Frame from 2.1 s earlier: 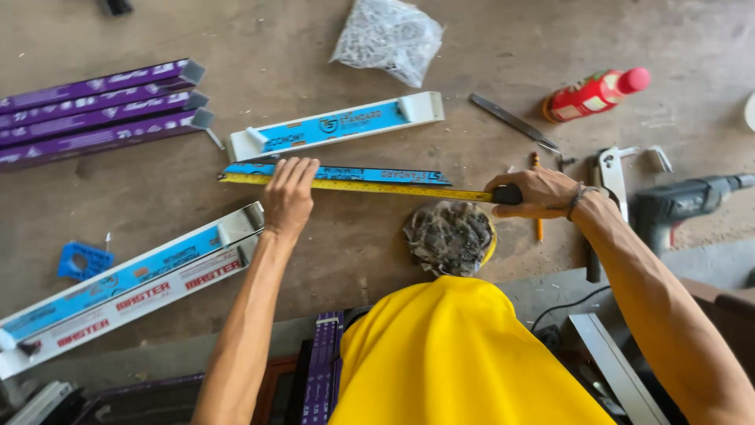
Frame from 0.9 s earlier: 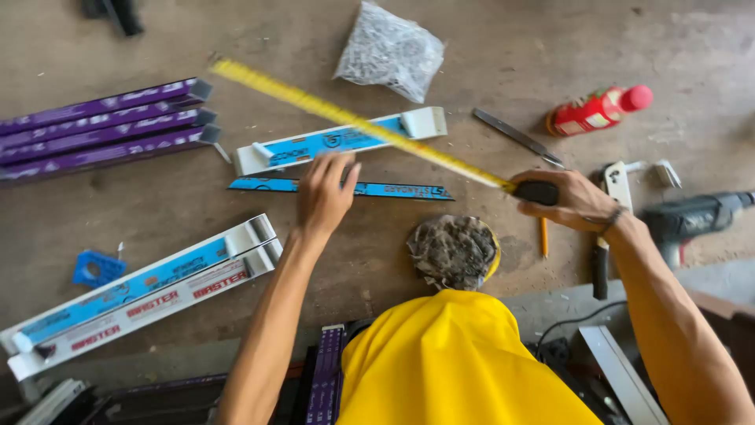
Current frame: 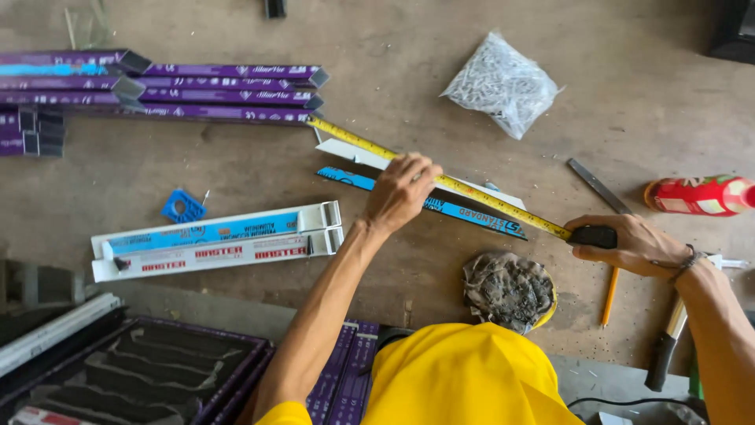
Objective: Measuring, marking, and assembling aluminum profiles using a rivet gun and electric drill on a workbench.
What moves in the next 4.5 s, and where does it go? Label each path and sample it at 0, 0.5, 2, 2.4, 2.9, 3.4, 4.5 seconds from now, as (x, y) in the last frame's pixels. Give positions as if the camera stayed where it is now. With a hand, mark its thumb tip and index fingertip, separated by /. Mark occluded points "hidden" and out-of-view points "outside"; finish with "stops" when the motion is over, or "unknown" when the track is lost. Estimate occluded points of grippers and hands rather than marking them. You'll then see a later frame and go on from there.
black tape measure: (593, 237) (598, 231) (584, 235) (592, 238) (585, 215) stops
black aluminum profile with blue film: (422, 202) (422, 202) (422, 202) (422, 202) (417, 204) (355, 243) (176, 341)
left hand: (434, 180)/(439, 172) (405, 178)/(427, 167) (399, 180)/(428, 168) (462, 204)/(482, 194) (406, 202)/(422, 198) (350, 249)/(349, 245) (192, 337)/(178, 337)
right hand: (575, 253)/(567, 236) (580, 250)/(572, 231) (579, 252)/(564, 233) (580, 254)/(574, 200) (560, 230)/(592, 193) (489, 301)/(509, 257) (280, 276)/(276, 247)

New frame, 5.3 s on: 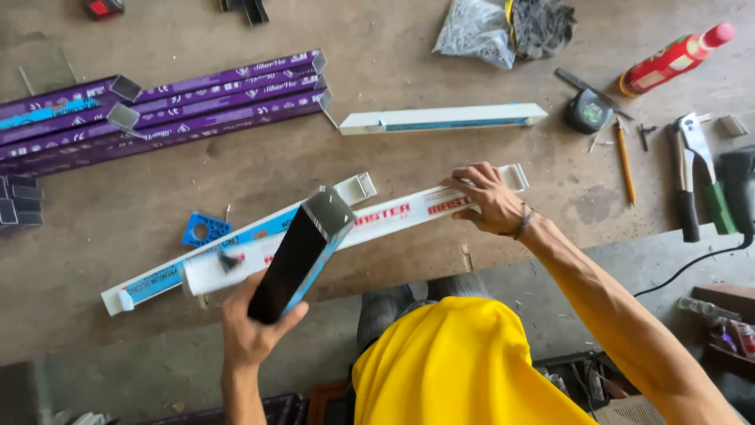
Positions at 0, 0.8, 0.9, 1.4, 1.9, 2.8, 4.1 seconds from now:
black aluminum profile with blue film: (295, 262) (367, 300) (371, 300) (359, 287) (395, 165) (337, 137) (337, 137)
short white aluminum profile with blue film: (442, 119) (449, 99) (450, 90) (469, 181) (407, 154) (344, 118) (344, 118)
white aluminum profile with red MASTER lettering: (357, 227) (363, 146) stops
long white aluminum profile with blue film: (236, 244) (236, 244) (236, 244) (236, 244) (236, 244) (290, 219) (456, 229)
left hand: (302, 303)/(279, 270) (377, 315)/(351, 287) (384, 316)/(357, 287) (370, 302)/(358, 270) (352, 220)/(319, 188) (254, 234)/(205, 203) (580, 219)/(594, 195)
right hand: (450, 210)/(442, 177) (458, 116)/(449, 82) (463, 109)/(453, 75) (493, 186)/(491, 183) (446, 198)/(427, 147) (617, 220)/(623, 211) (694, 167)/(693, 146)

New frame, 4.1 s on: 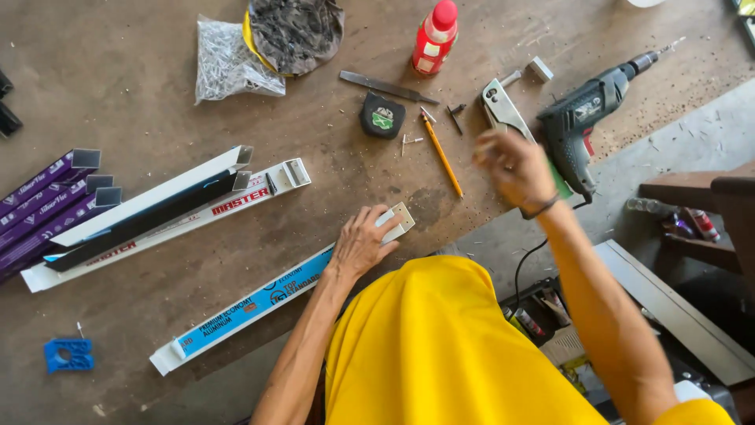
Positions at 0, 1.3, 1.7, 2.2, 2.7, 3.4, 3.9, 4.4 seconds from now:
long white aluminum profile with blue film: (281, 289) (283, 291) (284, 291) (281, 297) (287, 326) (297, 333) stops
small aluminum angle bracket: hidden (466, 225) (453, 216) (419, 241) (422, 306) (419, 321) stops
left hand: (398, 242)/(404, 214) outside/(254, 401) (395, 246)/(401, 200) (399, 271)/(420, 239) (406, 323)/(413, 310) (401, 333)/(421, 336) (407, 339)/(419, 338) (406, 339)/(421, 337)
right hand: (486, 161)/(474, 142) (464, 225)/(461, 219) (457, 213)/(449, 196) (425, 250)/(417, 224) (430, 303)/(417, 301) (431, 320)/(418, 329) (430, 315)/(415, 322) (432, 315)/(417, 321)

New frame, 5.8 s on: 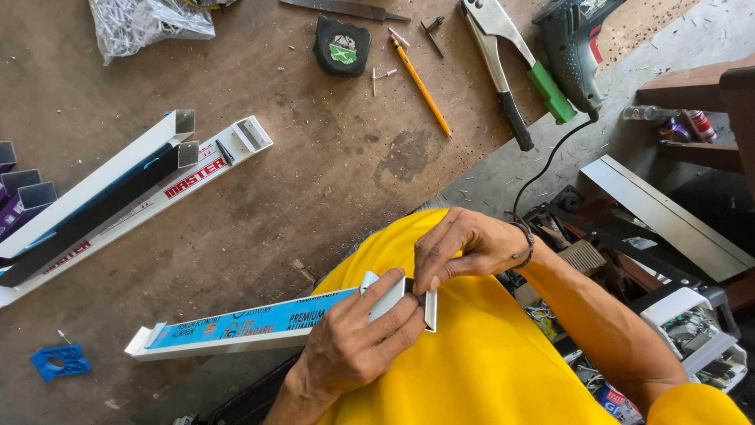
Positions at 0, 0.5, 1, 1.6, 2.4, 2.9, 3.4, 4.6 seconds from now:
long white aluminum profile with blue film: (282, 321) (281, 321) (282, 321) (285, 324) (278, 317) (271, 320) (272, 317) (241, 264)
small aluminum angle bracket: (418, 293) (418, 293) (420, 293) (425, 297) (416, 284) (405, 275) (405, 270) (340, 179)
orange pencil: (421, 86) (421, 86) (421, 86) (421, 86) (421, 86) (429, 84) (517, 198) (385, 312)
left hand: (409, 317)/(421, 312) (409, 320)/(421, 311) (411, 318)/(421, 312) (415, 322)/(426, 317) (402, 305)/(422, 300) (400, 304)/(412, 293) (400, 300)/(413, 289) (337, 206)/(341, 178)
right hand: (432, 287)/(417, 292) (436, 284)/(420, 293) (437, 283)/(423, 295) (441, 265)/(429, 268) (428, 142)/(438, 133) (444, 114)/(449, 120) (475, 160)/(452, 145) (366, 273)/(353, 247)

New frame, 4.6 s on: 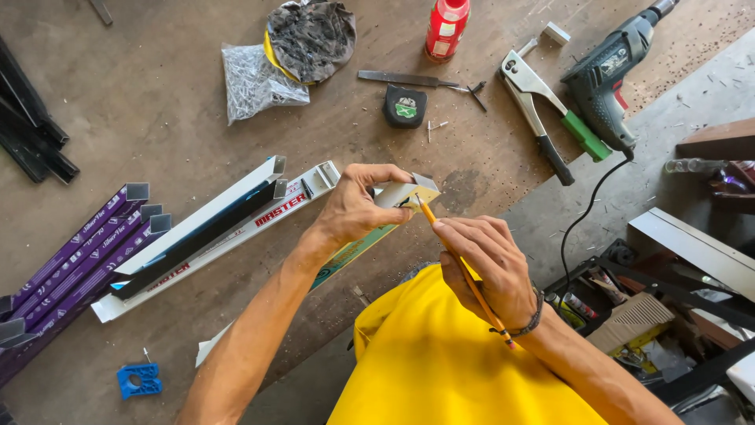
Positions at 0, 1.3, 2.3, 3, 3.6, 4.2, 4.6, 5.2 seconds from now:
long white aluminum profile with blue film: (324, 269) (323, 271) (325, 285) (322, 276) (287, 268) stops
small aluminum angle bracket: (413, 192) (420, 197) (438, 215) (461, 204) (452, 224) (433, 271) (443, 254) (439, 260)
orange pencil: (465, 270) (491, 265) (540, 245) (502, 203) (494, 226) (459, 152) stops
dark green electric drill: (608, 65) (608, 65) (608, 65) (608, 65) (608, 65) (608, 65) (608, 65) (696, 108)
left hand: (410, 215)/(414, 192) (417, 213)/(415, 192) (429, 234)/(431, 215) (440, 219)/(446, 197) (472, 239)/(457, 204) (436, 274)/(432, 264) (441, 262)/(438, 253) (450, 259)/(447, 262)
right hand: (443, 252)/(433, 230) (465, 245)/(454, 230) (520, 239)/(492, 201) (477, 196)/(470, 182) (470, 220)/(469, 207) (471, 155)/(486, 142) (563, 89)/(633, 18) (677, 116)/(733, 66)

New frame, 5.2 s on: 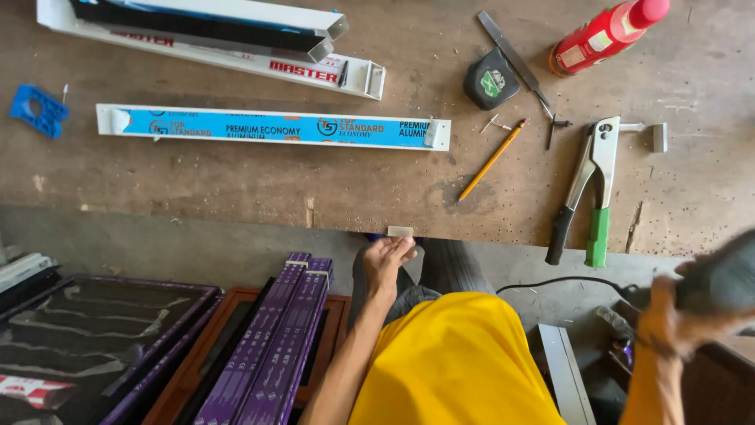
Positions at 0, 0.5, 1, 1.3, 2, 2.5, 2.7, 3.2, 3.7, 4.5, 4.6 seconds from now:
dark green electric drill: (720, 281) (472, 302) (386, 285) (378, 279) (360, 261) (341, 236) (345, 228) (347, 220) (355, 230) (369, 242) (369, 244)
left hand: (410, 239)/(404, 239) (405, 232)/(415, 242) (408, 237)/(411, 236) (406, 235)/(411, 238) (393, 228)/(406, 237) (394, 228)/(407, 245) stops
right hand: (681, 277)/outside (475, 360)/(511, 296) (407, 341)/(433, 282) (401, 339)/(428, 279) (398, 325)/(416, 262) (376, 303)/(403, 246) (375, 297)/(407, 244) (377, 291)/(406, 240) (378, 299)/(411, 245) (389, 309)/(420, 257) (387, 311)/(420, 258)

